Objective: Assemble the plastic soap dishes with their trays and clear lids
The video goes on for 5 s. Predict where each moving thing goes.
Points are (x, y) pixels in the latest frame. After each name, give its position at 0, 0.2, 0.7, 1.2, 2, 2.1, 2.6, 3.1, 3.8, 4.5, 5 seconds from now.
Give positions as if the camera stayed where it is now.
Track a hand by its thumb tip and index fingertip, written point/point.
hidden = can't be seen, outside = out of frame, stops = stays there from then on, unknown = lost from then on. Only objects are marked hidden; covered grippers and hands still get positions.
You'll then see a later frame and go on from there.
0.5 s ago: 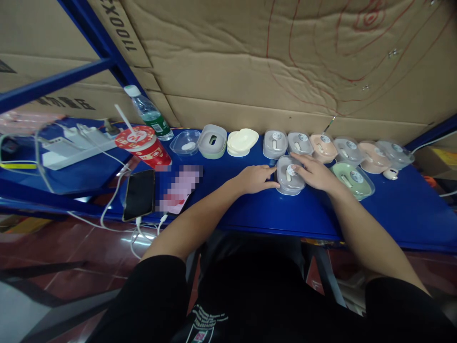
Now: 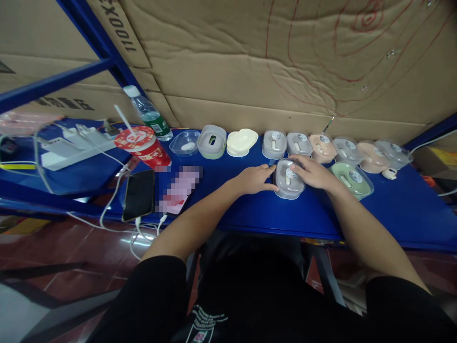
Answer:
assembled grey soap dish with clear lid: (289, 179) (290, 179) (287, 180) (305, 180) (348, 178) stops
cream soap dish base: (243, 140) (243, 140) (243, 140) (243, 140) (240, 140) (243, 141) (258, 144) (267, 177) (270, 176) (268, 188) (268, 188)
grey slotted soap tray: (211, 140) (211, 140) (211, 140) (211, 140) (211, 140) (211, 140) (211, 140) (211, 140) (215, 137) (266, 162) (271, 180)
left hand: (280, 189)/(277, 168) (281, 190)/(277, 168) (278, 190)/(279, 164) (275, 189)/(275, 171) (238, 155)/(243, 151) (239, 156)/(244, 151) (251, 148)/(253, 142) (256, 159)/(255, 158) (215, 148)/(217, 140) (255, 148)/(255, 153) (261, 166)/(264, 166)
right hand: (289, 166)/(285, 157) (290, 165)/(285, 157) (286, 169)/(283, 156) (304, 171)/(307, 158) (308, 149)/(307, 146) (315, 146)/(311, 145) (327, 141)/(326, 142) (274, 181)/(271, 172) (278, 178)/(276, 171) (280, 177)/(283, 151) (282, 189)/(282, 177)

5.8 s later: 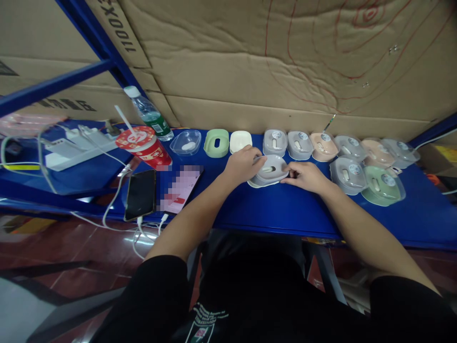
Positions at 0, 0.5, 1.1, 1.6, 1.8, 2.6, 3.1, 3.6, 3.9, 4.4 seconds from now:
grey slotted soap tray: (269, 171) (264, 170) (264, 170) (264, 169) (264, 169) (266, 171) (270, 173) (275, 175) (291, 175) (342, 175)
clear lid with round sticker: (186, 142) (186, 142) (186, 140) (232, 113) (272, 144) (266, 167) (270, 170) (275, 172) (291, 172) (343, 172)
left hand: (262, 158)/(259, 159) (253, 154)/(250, 152) (201, 146)/(197, 140) (227, 126)/(227, 117) (262, 149)/(261, 134) (263, 156)/(258, 164) (267, 158)/(264, 167) (272, 162)/(262, 175) (269, 162)/(263, 169) (260, 160)/(255, 153)
right hand: (280, 181)/(283, 175) (277, 178)/(277, 174) (279, 180)/(276, 171) (281, 171)/(281, 156) (285, 165)/(288, 147) (279, 161)/(286, 181) (285, 158)/(290, 178) (284, 162)/(290, 166) (286, 178)/(283, 171) (275, 172)/(275, 166)

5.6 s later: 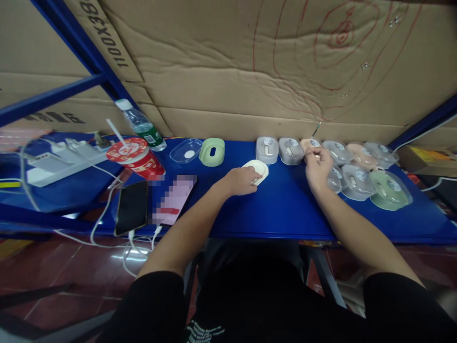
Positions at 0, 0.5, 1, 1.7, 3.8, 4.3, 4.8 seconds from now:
grey slotted soap tray: (333, 179) (333, 179) (325, 181) (322, 182) (328, 183) (322, 179) (324, 180)
clear lid with round sticker: (334, 176) (334, 176) (325, 178) (321, 179) (328, 180) (322, 177) (323, 177)
left hand: (254, 186)/(261, 178) (252, 189)/(263, 186) stops
right hand: (309, 151)/(308, 154) (286, 161)/(285, 163) (313, 166)/(321, 159) (303, 171)/(313, 162) (317, 168)/(317, 163) (313, 165)/(316, 160) (307, 161)/(318, 154)

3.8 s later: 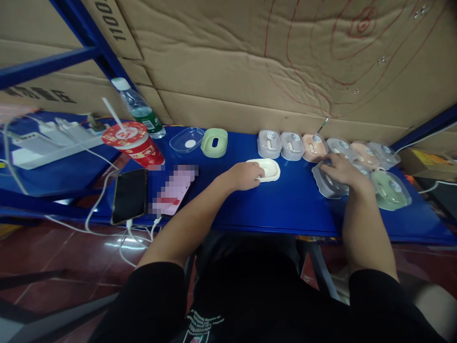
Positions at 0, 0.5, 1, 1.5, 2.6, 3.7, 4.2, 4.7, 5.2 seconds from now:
clear lid with round sticker: (330, 178) (324, 174) (327, 175) (339, 174) stops
cream soap dish base: (265, 170) (265, 170) (266, 170) (261, 174) (263, 183) hidden hidden hidden hidden
green slotted soap tray: (214, 143) (214, 143) (214, 143) (215, 140) (264, 172) (264, 173) stops
clear lid with round sticker: (187, 141) (187, 141) (187, 141) (187, 141) (187, 141) (249, 135) (269, 156) (263, 174) (266, 172)
left hand: (257, 181)/(262, 180) (256, 181)/(262, 180) (256, 181)/(262, 181) (230, 155)/(226, 148) (255, 163)/(257, 161) (245, 144)/(250, 134) (264, 151)/(258, 141) (260, 158)/(252, 166) (260, 161)/(256, 163)
right hand: (320, 165)/(320, 161) (316, 162)/(320, 157) (312, 158)/(323, 151) (271, 181)/(268, 167) (277, 169)/(282, 177) (281, 161)/(284, 150) (286, 157)/(288, 164) (275, 164)/(283, 178) (275, 164)/(284, 174)

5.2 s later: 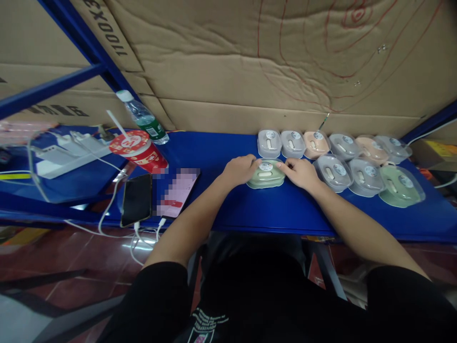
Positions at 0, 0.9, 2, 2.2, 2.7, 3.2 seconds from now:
green slotted soap tray: (266, 175) (304, 183) (313, 172) stops
clear lid with round sticker: (266, 171) (304, 178) (314, 169) stops
clear lid with round sticker: (269, 142) (269, 142) (268, 144) (265, 157) (266, 156) (269, 149)
grey slotted soap tray: (269, 145) (269, 145) (268, 147) (265, 160) stops
left hand: (259, 161)/(256, 163) (281, 187)/(283, 170) (271, 165)/(273, 149) (264, 156)/(264, 150) (265, 154)/(263, 150) (272, 168)/(269, 152)
right hand: (275, 164)/(285, 173) (283, 164)/(285, 161) (273, 178)/(268, 164) (266, 180)/(265, 156) (271, 170)/(267, 156) (274, 165)/(272, 153)

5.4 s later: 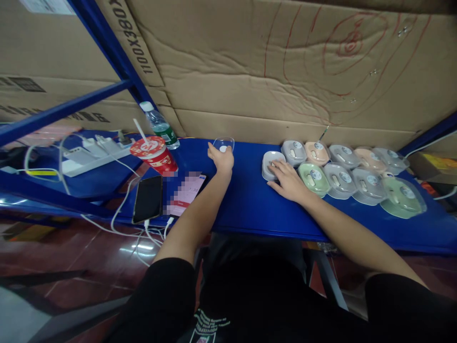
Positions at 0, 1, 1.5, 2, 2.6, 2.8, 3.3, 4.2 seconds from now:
clear lid with round sticker: (224, 147) (222, 148) (222, 148) (222, 148) (220, 147) (212, 147) stops
grey slotted soap tray: (273, 166) (272, 149) (252, 148) (252, 154) (242, 150) (235, 148) stops
cream soap dish base: hidden (268, 174) (272, 166) (272, 166) (261, 153) (254, 152) stops
clear lid with round sticker: (294, 151) (294, 151) (294, 151) (294, 151) (294, 151) (294, 151) (292, 148) (274, 138)
grey soap tray on cream base: (294, 153) (294, 153) (294, 153) (294, 153) (294, 153) (294, 153) (292, 152) (275, 160)
left hand: (236, 142)/(229, 131) (258, 157)/(256, 147) (246, 151)/(244, 143) (256, 163)/(254, 157) (246, 157)/(237, 154) (240, 156)/(232, 152) (244, 157)/(234, 150) (270, 167)/(270, 153)
right hand: (268, 182)/(266, 167) (273, 174)/(266, 166) (268, 184)/(265, 174) (274, 180)/(269, 169) (264, 165)/(258, 160) (258, 164)/(251, 159) (276, 159)/(283, 145) (275, 150)/(279, 134)

